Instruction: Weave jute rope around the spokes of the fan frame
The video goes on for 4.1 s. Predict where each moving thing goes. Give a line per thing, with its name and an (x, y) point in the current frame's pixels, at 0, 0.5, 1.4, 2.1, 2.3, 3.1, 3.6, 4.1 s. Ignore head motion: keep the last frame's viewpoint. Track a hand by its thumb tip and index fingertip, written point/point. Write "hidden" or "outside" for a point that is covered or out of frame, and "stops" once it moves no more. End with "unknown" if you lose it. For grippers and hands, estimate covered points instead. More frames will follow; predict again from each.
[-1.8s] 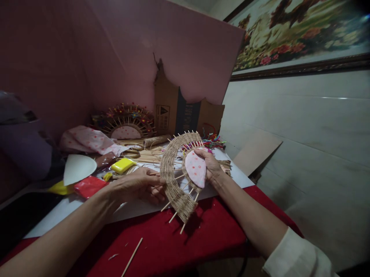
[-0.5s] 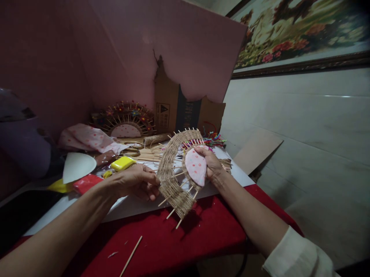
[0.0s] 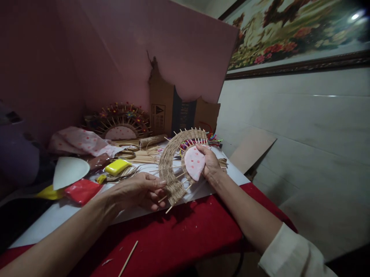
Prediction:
left hand: (168, 184)/(162, 195) (167, 191)/(159, 197) (173, 186)/(171, 193) (175, 188)/(178, 188) (175, 185)/(179, 182) (174, 193)/(179, 184) (173, 192)/(178, 190) (168, 174)/(172, 176)

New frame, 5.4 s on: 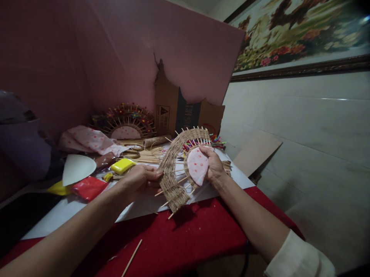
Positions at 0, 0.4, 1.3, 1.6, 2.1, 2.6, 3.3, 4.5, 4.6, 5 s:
jute-woven fan frame with pink dotted center: (184, 167) (184, 167) (185, 165) (185, 167) (184, 167) (184, 167) (183, 171) (182, 175) stops
left hand: (167, 173)/(165, 177) (170, 175)/(166, 179) (167, 189)/(170, 184) (169, 190)/(173, 185) (171, 190)/(173, 184) (171, 187)/(172, 179) (171, 187)/(172, 178) (164, 172)/(161, 176) stops

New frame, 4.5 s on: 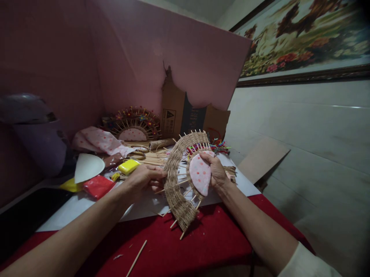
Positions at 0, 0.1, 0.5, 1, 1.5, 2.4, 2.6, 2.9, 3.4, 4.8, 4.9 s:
jute-woven fan frame with pink dotted center: (187, 178) (187, 178) (187, 178) (184, 186) (184, 187) (184, 188) (184, 188) stops
left hand: (170, 174)/(166, 178) (170, 175)/(165, 178) (170, 175)/(166, 177) (166, 166)/(168, 168) (164, 168)/(162, 169) (163, 167)/(163, 170) (163, 166)/(165, 169) (165, 169)/(164, 171) (165, 166)/(165, 170) (158, 162)/(164, 166) (158, 159)/(163, 165)
right hand: (200, 155)/(204, 155) (200, 155)/(204, 155) (200, 155)/(203, 155) (195, 159)/(197, 158) (195, 159)/(197, 158) (195, 159)/(198, 158) (195, 159)/(197, 159) stops

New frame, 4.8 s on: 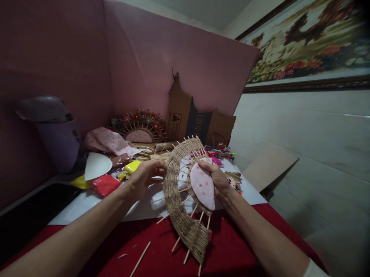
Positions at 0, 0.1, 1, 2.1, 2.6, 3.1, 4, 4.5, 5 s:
jute-woven fan frame with pink dotted center: (188, 193) (188, 194) (186, 201) (185, 202) (185, 203) (186, 208) stops
left hand: (164, 164)/(169, 168) (164, 161)/(169, 167) (162, 166)/(163, 168) (165, 161)/(167, 163) (161, 161)/(162, 164) (158, 154)/(157, 162) (164, 164)/(163, 167) (164, 164)/(163, 168) (161, 159)/(161, 162)
right hand: (199, 163)/(201, 164) (198, 164)/(201, 164) (194, 169)/(195, 170) (192, 169)/(193, 170) (190, 171)/(192, 171) (190, 173)/(191, 174) (185, 180)/(187, 177) stops

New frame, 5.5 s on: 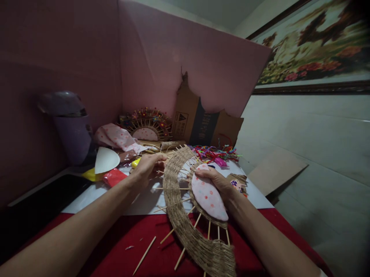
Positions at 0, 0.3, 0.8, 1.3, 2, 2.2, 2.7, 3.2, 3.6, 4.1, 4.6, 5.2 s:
left hand: (166, 157)/(167, 159) (168, 158)/(169, 160) (173, 166)/(176, 153) (173, 169)/(174, 163) (169, 154)/(170, 153) (169, 154)/(171, 152) (169, 156)/(171, 154) (165, 151)/(165, 156) (164, 155)/(164, 156) (163, 150)/(159, 155) (166, 154)/(167, 156) (168, 155)/(170, 158)
right hand: (196, 173)/(197, 174) (196, 173)/(197, 174) (194, 180)/(190, 176) (193, 190)/(189, 185) (194, 190)/(194, 184) (194, 188)/(194, 184) (194, 190)/(190, 186) (192, 190)/(190, 186) (191, 191)/(188, 186) (190, 191)/(185, 186) stops

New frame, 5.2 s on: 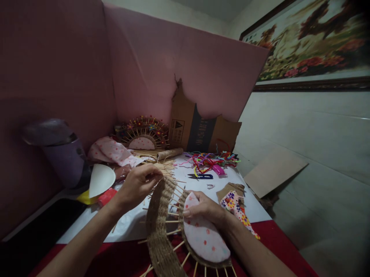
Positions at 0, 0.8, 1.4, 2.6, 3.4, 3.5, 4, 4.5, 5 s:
left hand: (162, 178)/(164, 180) (162, 175)/(166, 177) (161, 173)/(162, 175) (157, 183)/(162, 176) (162, 176)/(165, 175) stops
right hand: (185, 215)/(181, 206) (186, 212)/(185, 204) (187, 210)/(182, 200) (187, 213)/(183, 203) (184, 200)/(179, 191) (183, 191)/(179, 183) (171, 176)/(168, 170) (172, 175)/(169, 171) (173, 173)/(166, 171)

